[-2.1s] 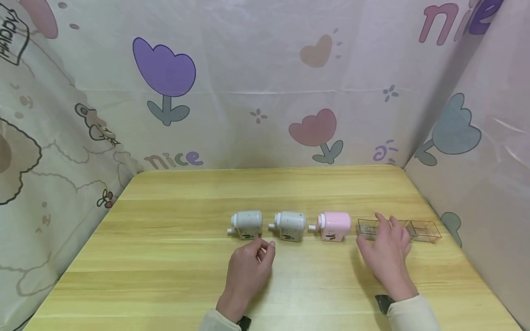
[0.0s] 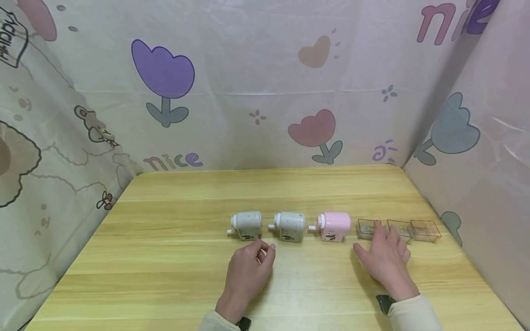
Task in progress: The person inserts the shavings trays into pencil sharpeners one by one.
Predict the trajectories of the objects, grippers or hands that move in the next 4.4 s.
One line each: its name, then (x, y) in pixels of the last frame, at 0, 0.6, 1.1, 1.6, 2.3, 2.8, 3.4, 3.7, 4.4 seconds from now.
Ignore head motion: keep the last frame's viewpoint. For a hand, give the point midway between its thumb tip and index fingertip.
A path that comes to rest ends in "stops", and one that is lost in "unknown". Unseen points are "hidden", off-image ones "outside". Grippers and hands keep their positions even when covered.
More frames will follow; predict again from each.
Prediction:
grey pencil sharpener: (247, 225) (247, 225) (247, 225) (247, 225) (247, 225) (247, 225) (249, 229) (249, 232) (259, 238)
left hand: (267, 254) (267, 254) (265, 252) (253, 236) (243, 230) (243, 231) (241, 236) (241, 236) (253, 242)

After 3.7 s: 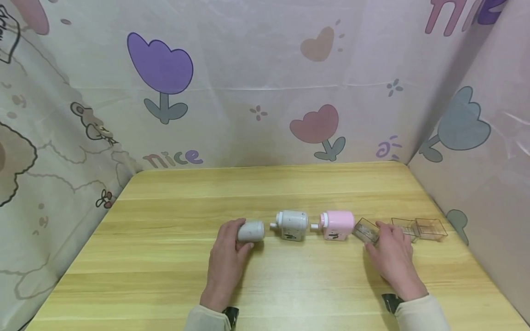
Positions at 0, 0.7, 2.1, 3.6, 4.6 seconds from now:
grey pencil sharpener: (250, 232) (261, 238) (271, 244) stops
clear grey shavings tray: (367, 231) (367, 232) (361, 249) (306, 253) (297, 252)
left hand: (242, 236) (254, 242) (263, 244) stops
right hand: (370, 236) (371, 237) (361, 253) (307, 252) (299, 252)

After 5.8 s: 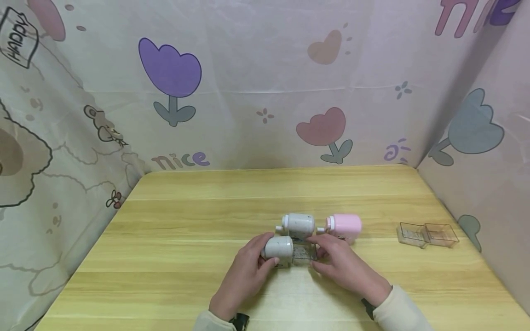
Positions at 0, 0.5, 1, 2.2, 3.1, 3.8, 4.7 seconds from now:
right hand: (306, 254) (306, 254) (305, 254) (304, 255) (301, 258) (294, 258) (287, 257)

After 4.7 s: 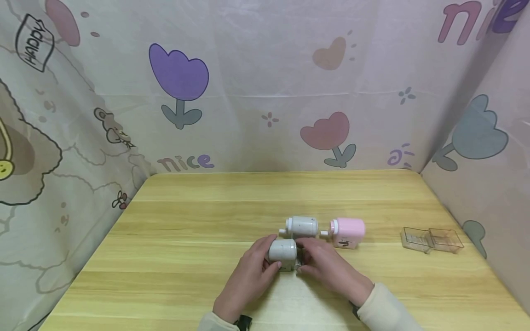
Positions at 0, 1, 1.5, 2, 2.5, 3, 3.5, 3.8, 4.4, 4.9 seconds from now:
grey pencil sharpener: hidden hidden (282, 252) (283, 252) (283, 252) (282, 252) (282, 252) (273, 247) (264, 240) (263, 240)
right hand: (291, 259) (286, 256) (285, 255) (284, 255) (283, 255) (281, 255) (281, 255) (289, 258) (324, 273) (383, 230)

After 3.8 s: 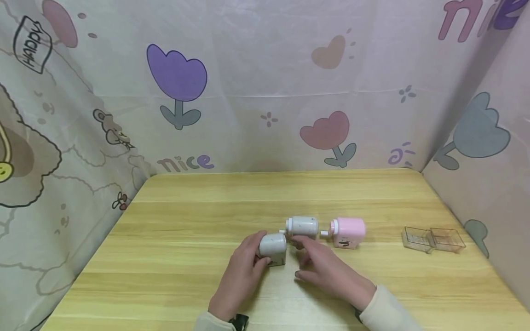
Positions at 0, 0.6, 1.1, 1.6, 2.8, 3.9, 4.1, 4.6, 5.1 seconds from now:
grey pencil sharpener: (272, 247) (264, 241) stops
clear grey shavings tray: (417, 239) (417, 239) (417, 239) (417, 239) (417, 239) (405, 240) (402, 241) (397, 245) (393, 252)
left hand: (263, 248) (251, 237) (287, 260) (293, 270) (293, 272) stops
right hand: (289, 258) (323, 274) (383, 230) (400, 238) (404, 236) (411, 243) (406, 242) (398, 245) (393, 253)

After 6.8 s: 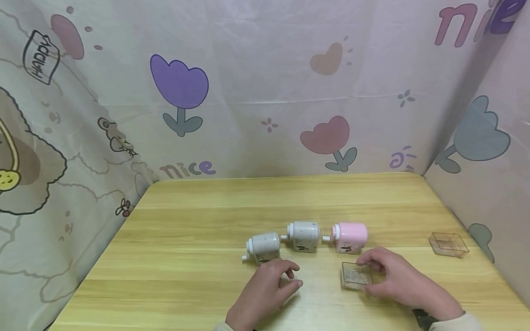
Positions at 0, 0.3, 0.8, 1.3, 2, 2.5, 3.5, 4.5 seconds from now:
grey pencil sharpener: (304, 235) (304, 235) (304, 235) (307, 235) (311, 245) (314, 263) (314, 270) (314, 271)
clear grey shavings tray: (357, 276) (351, 277) (346, 279) (344, 279) (344, 278) (344, 278) (345, 280) (339, 275)
left hand: (296, 280) (296, 274) (305, 254) (299, 233) (299, 245) (303, 263) (300, 274) (300, 275)
right hand: (356, 281) (350, 281) (344, 284) (343, 284) (343, 284) (343, 283) (344, 286) (336, 281)

